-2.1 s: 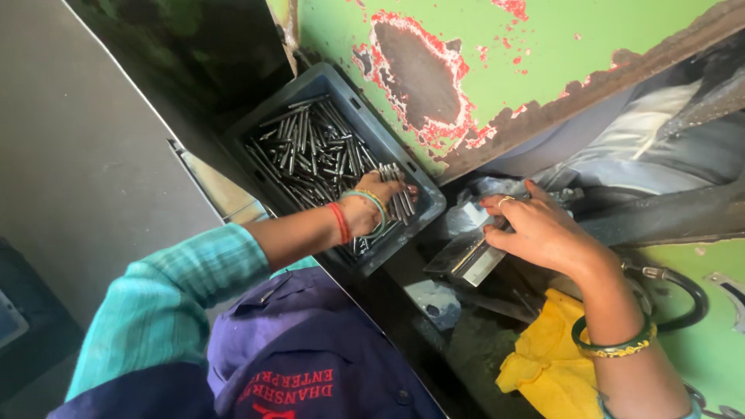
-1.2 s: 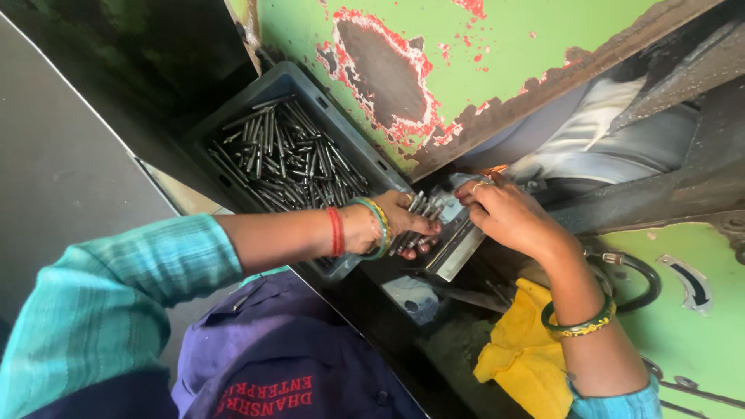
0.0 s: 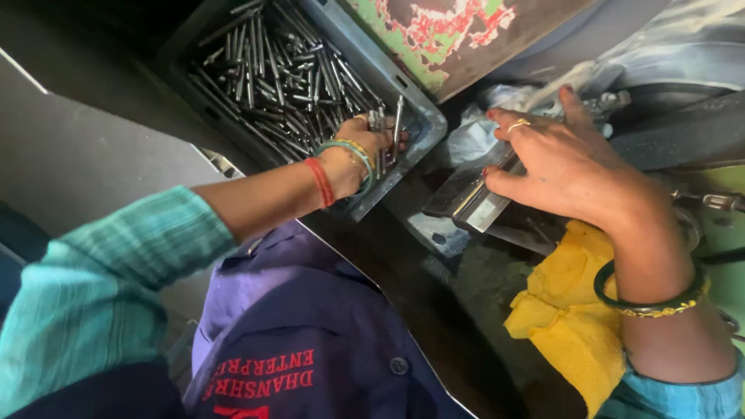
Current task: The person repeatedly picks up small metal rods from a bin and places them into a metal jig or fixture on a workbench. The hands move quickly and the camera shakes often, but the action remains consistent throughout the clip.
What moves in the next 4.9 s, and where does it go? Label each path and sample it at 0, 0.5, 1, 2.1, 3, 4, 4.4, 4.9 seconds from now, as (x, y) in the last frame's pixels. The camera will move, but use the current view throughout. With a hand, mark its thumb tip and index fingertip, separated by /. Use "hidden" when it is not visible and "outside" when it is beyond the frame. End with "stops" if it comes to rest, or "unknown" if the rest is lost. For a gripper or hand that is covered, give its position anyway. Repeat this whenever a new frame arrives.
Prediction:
bunch of small metal rods: (384, 135) (398, 154) (418, 176) (377, 131) (438, 170) (485, 112) (473, 90) (452, 51)
left hand: (394, 135)/(401, 128) (419, 144)/(425, 137) (451, 179)/(455, 170) (383, 101)/(374, 86) (473, 167)/(467, 165) (485, 124)/(506, 106) (588, 130)/(610, 114) (679, 216)/(700, 208)
right hand: (488, 179)/(499, 115) (496, 165)/(500, 115) (509, 143)/(499, 113) (478, 190)/(500, 107) (508, 151)/(504, 107) (484, 223)/(483, 146) (511, 186)/(518, 131) (498, 207)/(504, 163)

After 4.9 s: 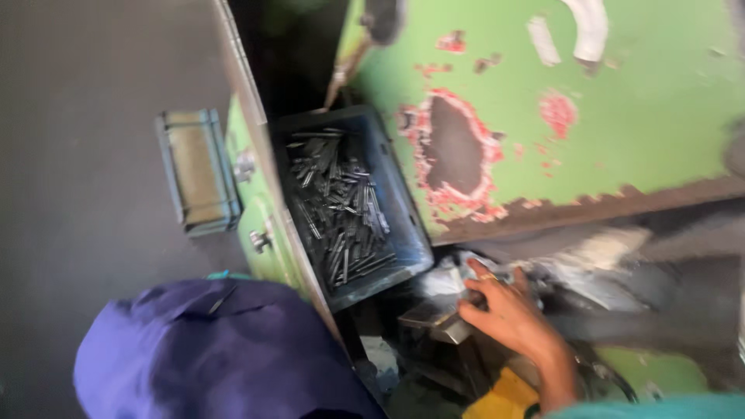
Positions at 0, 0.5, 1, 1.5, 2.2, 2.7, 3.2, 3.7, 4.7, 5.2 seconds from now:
bunch of small metal rods: (468, 187) (466, 153) (431, 246) (422, 246) (406, 191) (431, 211) (475, 263) (465, 251) (451, 287) hidden
left hand: (582, 316)/(593, 314) (461, 161)/(461, 162) (429, 244)/(438, 247) (425, 229)/(432, 246) (406, 203)/(416, 196) (433, 226)/(442, 218) (480, 281)/(481, 270) (482, 285)/(466, 264) (438, 288)/(445, 275) (444, 307)/(469, 283)
right hand: (464, 303)/(472, 274) (474, 288)/(474, 258) (478, 280)/(476, 254) (484, 276)/(480, 261) (486, 281)/(483, 263) (484, 277)/(481, 260) (488, 276)/(492, 265) (497, 265)/(494, 240) (475, 287)/(478, 275) (487, 275)/(482, 268)

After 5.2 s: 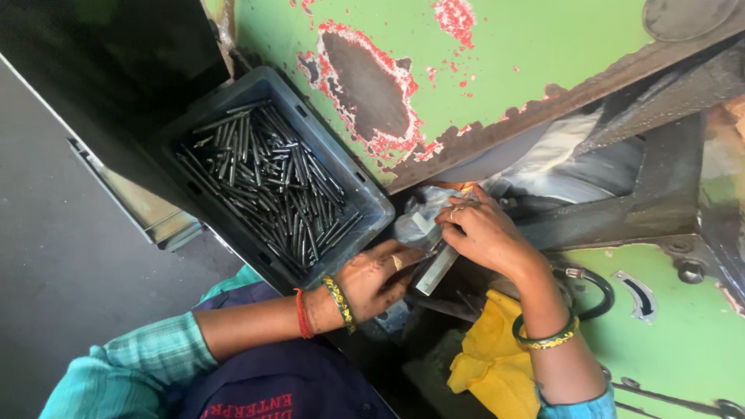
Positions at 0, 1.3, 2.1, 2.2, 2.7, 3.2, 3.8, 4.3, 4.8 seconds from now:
left hand: (404, 284)/(422, 251) (423, 274)/(433, 237) (417, 268)/(434, 246) (413, 265)/(433, 242) (329, 248)/(327, 248) (327, 295)/(326, 298) (286, 277)/(288, 260) (415, 269)/(424, 247) (413, 218)/(426, 200)
right hand: (445, 230)/(440, 222) (444, 265)/(440, 231) (454, 242)/(449, 225) (452, 237)/(450, 223) (455, 318)/(455, 313) (446, 346)/(445, 345) (365, 225)/(354, 225) (442, 213)/(427, 207) (475, 241)/(474, 215)

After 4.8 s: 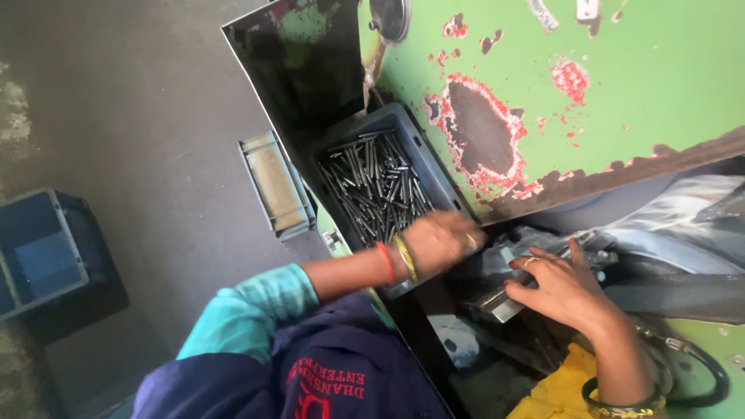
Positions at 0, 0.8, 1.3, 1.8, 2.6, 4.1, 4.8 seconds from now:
left hand: (457, 252)/(473, 238) (425, 231)/(432, 222) (475, 302)/(489, 287) (491, 307)/(509, 296) (400, 167)/(398, 167) (486, 310)/(503, 297) (403, 186)/(400, 185)
right hand: (513, 289)/(521, 265) (506, 276)/(507, 265) (523, 268)/(517, 260) (519, 294)/(515, 266) (513, 282)/(518, 261) (534, 263)/(526, 254) (507, 286)/(514, 264)

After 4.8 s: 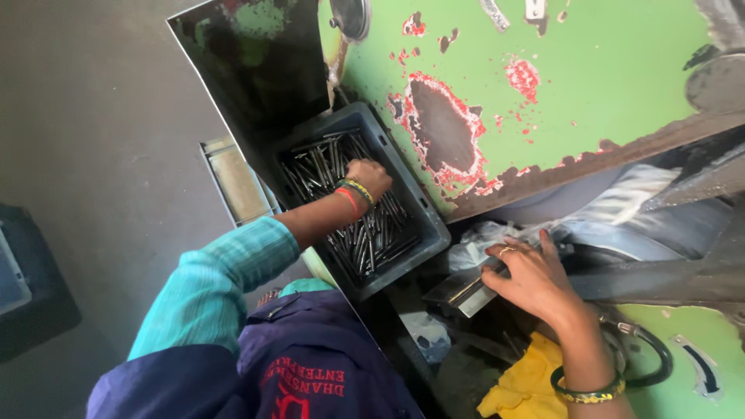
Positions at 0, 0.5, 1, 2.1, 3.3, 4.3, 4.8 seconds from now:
left hand: (381, 183)/(378, 183) (367, 188)/(362, 185) (379, 209)/(385, 202) (453, 228)/(463, 216) (442, 266)/(451, 261) (462, 271)/(475, 261) (361, 195)/(358, 192)
right hand: (485, 275)/(491, 254) (490, 265)/(492, 250) (498, 259)/(495, 249) (486, 285)/(498, 251) (496, 261)/(496, 245) (482, 292)/(493, 261) (489, 277)/(494, 249)

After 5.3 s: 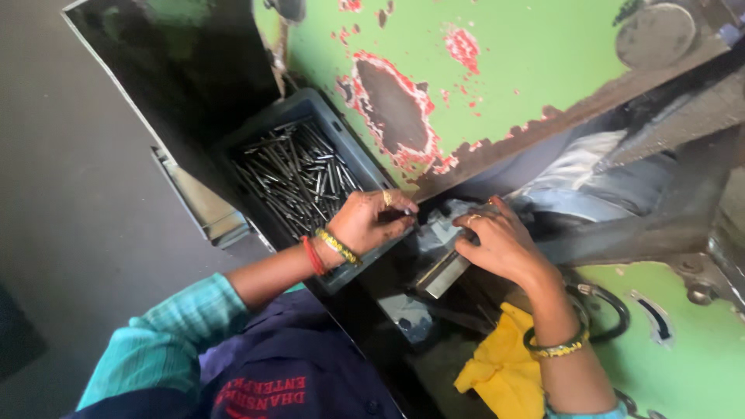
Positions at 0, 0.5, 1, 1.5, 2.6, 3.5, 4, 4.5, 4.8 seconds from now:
small metal rod: (413, 219) (438, 263) hidden hidden hidden hidden hidden hidden hidden
small metal rod: hidden hidden hidden hidden hidden hidden hidden (417, 239) (429, 267)
left hand: (402, 224)/(411, 209) (425, 275)/(438, 256) (441, 268)/(460, 236) (333, 202)/(331, 200) (417, 248)/(427, 234) (370, 202)/(373, 199) (351, 192)/(351, 189) (401, 244)/(407, 231) (422, 276)/(424, 261)
right hand: (459, 241)/(458, 223) (470, 230)/(460, 224) (455, 266)/(454, 223) (455, 253)/(459, 222) (468, 232)/(463, 217) (443, 261)/(449, 225) (453, 249)/(454, 222) (460, 240)/(457, 218) (468, 231)/(460, 219)

